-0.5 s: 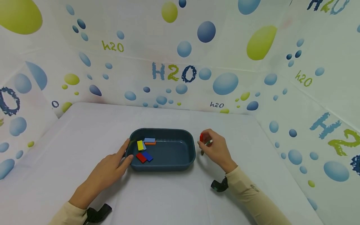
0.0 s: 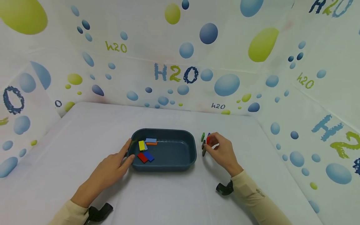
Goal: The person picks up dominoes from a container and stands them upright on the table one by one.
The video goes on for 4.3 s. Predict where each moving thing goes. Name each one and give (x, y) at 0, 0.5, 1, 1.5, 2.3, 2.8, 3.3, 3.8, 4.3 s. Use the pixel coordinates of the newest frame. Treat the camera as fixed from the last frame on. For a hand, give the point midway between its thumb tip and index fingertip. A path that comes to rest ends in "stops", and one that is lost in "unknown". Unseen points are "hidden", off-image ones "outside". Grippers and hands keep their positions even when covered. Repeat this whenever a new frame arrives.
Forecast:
red domino: (208, 141) (211, 143) (213, 145) (213, 146) (211, 149) stops
right hand: (201, 142) (205, 144) (206, 148) (207, 149) (205, 151) (206, 151) (213, 148) (198, 144) (182, 142)

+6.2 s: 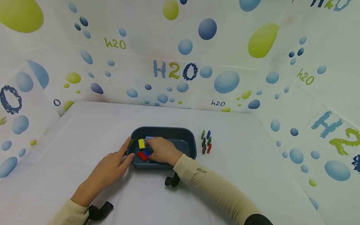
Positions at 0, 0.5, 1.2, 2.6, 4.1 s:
dark blue domino: (147, 153) (147, 152) (149, 151) (168, 139) (192, 130)
right hand: (143, 152) (142, 154) (143, 155) (163, 140) (187, 131)

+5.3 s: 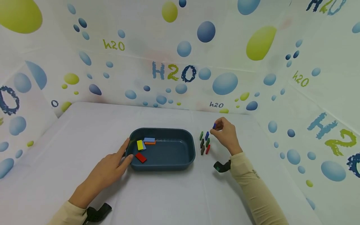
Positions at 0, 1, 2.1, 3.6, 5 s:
dark blue domino: (214, 126) (214, 131) (212, 135) stops
right hand: (209, 128) (208, 133) (208, 135) (137, 201) (139, 141)

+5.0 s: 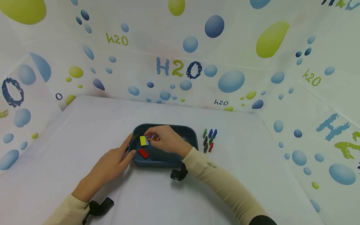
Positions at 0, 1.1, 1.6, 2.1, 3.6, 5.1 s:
red domino: (143, 153) (141, 153) (141, 152) (142, 151) (159, 142) (181, 133)
right hand: (144, 139) (137, 154) (137, 154) (137, 154) (154, 144) (175, 137)

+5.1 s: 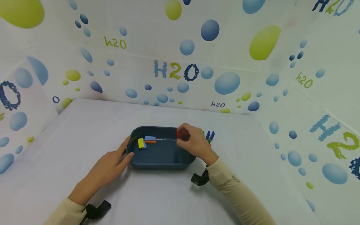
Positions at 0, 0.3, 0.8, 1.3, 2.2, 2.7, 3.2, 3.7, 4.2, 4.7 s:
red domino: (179, 133) (183, 133) (189, 132) (198, 131) (212, 131) (215, 132) (216, 134) (215, 137) stops
right hand: (173, 137) (177, 135) (184, 134) (193, 133) (205, 133) (208, 133) (210, 136) (209, 139) stops

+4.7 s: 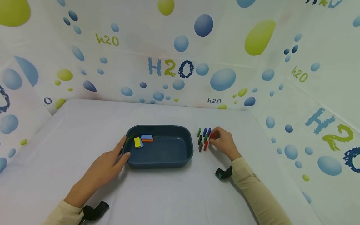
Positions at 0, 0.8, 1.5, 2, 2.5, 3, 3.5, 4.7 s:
right hand: (206, 138) (207, 138) (209, 130) (196, 128) (176, 130) (158, 135) (149, 139) (143, 144)

